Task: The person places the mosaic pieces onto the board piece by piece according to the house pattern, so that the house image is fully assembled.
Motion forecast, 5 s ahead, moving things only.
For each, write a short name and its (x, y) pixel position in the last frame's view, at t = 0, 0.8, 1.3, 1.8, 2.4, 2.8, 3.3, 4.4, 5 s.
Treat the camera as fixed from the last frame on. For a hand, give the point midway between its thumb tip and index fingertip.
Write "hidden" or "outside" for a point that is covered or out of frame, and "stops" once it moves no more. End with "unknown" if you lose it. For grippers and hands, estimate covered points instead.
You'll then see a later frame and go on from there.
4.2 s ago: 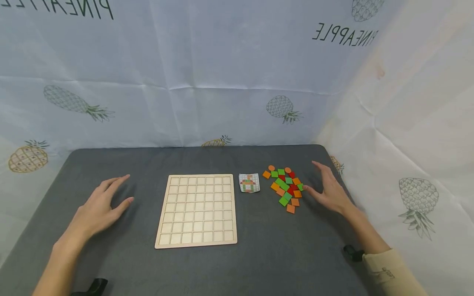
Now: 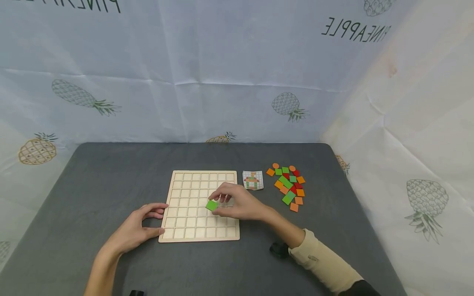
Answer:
green square tile: (212, 206) (187, 208) (183, 211) stops
right hand: (210, 209) (185, 212) (180, 213) (179, 215) (187, 207) (200, 199) (228, 183) (276, 171) (278, 173)

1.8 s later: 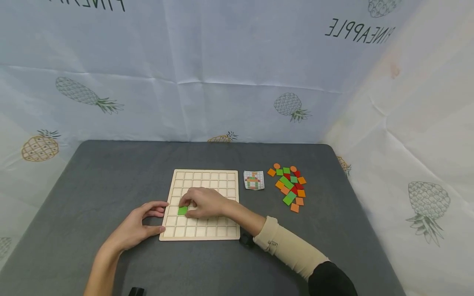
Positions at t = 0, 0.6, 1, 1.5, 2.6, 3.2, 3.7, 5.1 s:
green square tile: (279, 172) (279, 172) (279, 172) (279, 172) (279, 172) (280, 172) (280, 172) (251, 177)
right hand: (180, 214) (189, 206) (202, 198) (230, 183) (278, 171) (279, 174) (279, 174) (249, 181)

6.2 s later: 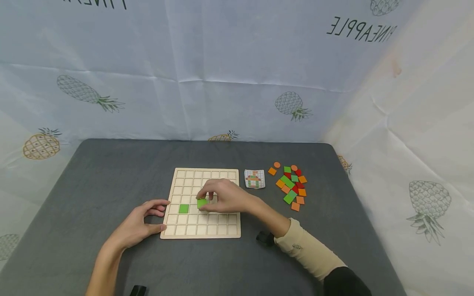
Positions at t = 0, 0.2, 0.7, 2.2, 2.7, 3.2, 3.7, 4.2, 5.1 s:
green square tile: (202, 203) (194, 207) (184, 218) stops
right hand: (197, 207) (189, 212) (179, 223) (190, 215) (208, 201) (230, 190) (262, 176) (285, 170) (290, 171)

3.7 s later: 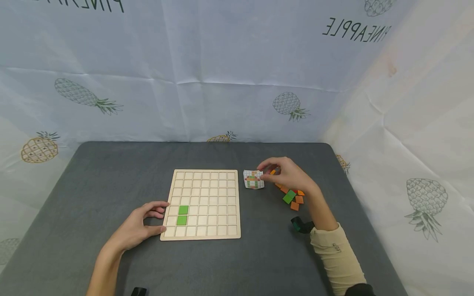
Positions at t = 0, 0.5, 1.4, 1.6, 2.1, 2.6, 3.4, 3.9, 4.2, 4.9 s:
green square tile: (286, 169) (286, 169) (286, 169) (286, 169) (286, 168) (278, 166) (251, 177) (225, 188) (212, 195) (182, 223)
right hand: (260, 176) (283, 170) (288, 171) (288, 171) (287, 169) (279, 169) (251, 181) (224, 192) (210, 199) (178, 227)

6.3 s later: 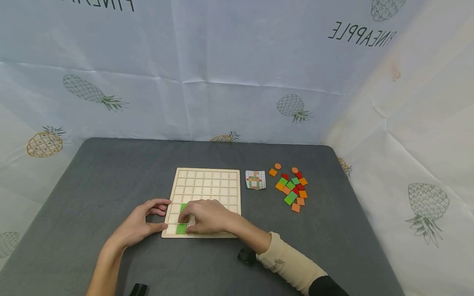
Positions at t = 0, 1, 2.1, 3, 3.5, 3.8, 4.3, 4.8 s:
right hand: (181, 231) (228, 196) (281, 176) (284, 185) (283, 187) (279, 189) (280, 190) (276, 189)

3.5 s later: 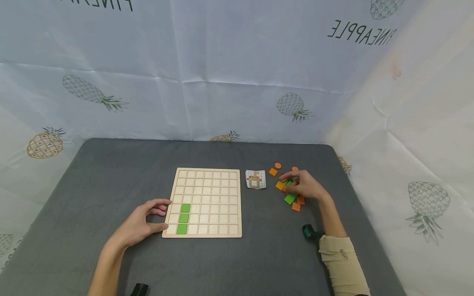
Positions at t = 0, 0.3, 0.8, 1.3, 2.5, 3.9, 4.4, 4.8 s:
orange square tile: (280, 185) (280, 186) (280, 186) (276, 185) (218, 203) (192, 228) stops
right hand: (283, 187) (280, 189) (280, 189) (276, 188) (217, 208) (190, 234) (192, 233) (204, 223)

